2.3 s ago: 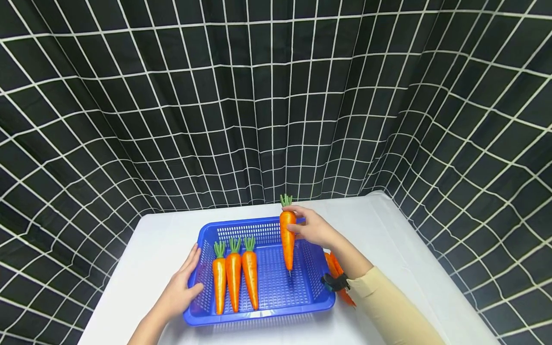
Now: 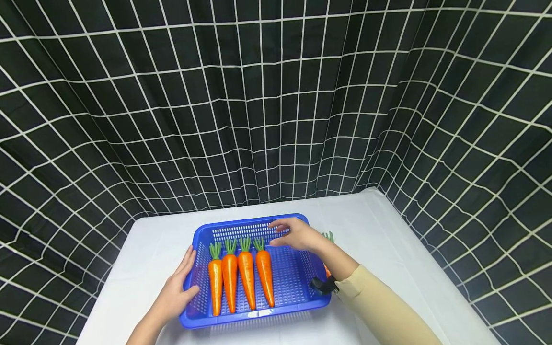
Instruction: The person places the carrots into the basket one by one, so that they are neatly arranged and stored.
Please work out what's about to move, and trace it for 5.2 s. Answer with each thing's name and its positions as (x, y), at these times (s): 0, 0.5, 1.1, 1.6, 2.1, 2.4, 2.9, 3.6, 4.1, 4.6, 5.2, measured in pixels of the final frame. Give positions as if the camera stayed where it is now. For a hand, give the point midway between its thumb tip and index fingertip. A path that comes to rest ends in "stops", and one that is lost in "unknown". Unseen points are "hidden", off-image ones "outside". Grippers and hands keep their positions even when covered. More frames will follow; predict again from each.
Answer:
orange carrot with green top: (336, 265) (336, 265) (336, 265) (336, 265) (340, 269) (341, 268) (335, 260) (333, 263) (341, 241) (328, 232) (298, 235)
right hand: (274, 236) (294, 224) (322, 224) (334, 243) (338, 256) (340, 255) (347, 242) (332, 252) (346, 229) (335, 216) (299, 219)

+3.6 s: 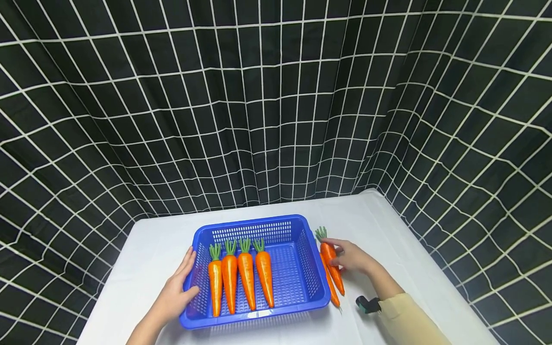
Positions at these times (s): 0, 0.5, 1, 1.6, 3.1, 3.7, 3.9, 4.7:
orange carrot with green top: (332, 264) (341, 242) (328, 232) (297, 235) (279, 271) stops
right hand: (331, 253) (345, 230) (335, 217) (299, 220) (277, 259) (282, 253) (285, 242) (325, 229)

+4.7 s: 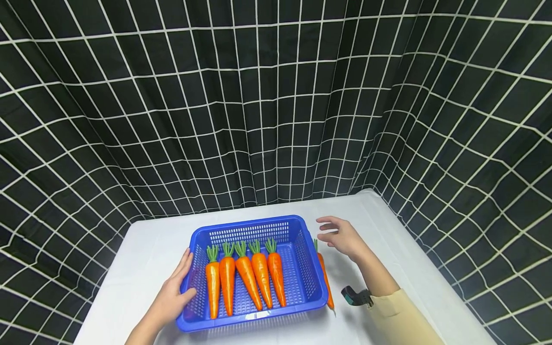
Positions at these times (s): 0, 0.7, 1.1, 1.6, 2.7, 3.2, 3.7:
orange carrot with green top: (326, 278) (326, 277) (325, 272) (333, 247) (271, 243) (255, 266) (255, 273)
right hand: (323, 229) (324, 264) (325, 260) (336, 234) (272, 228) (255, 253) (254, 261)

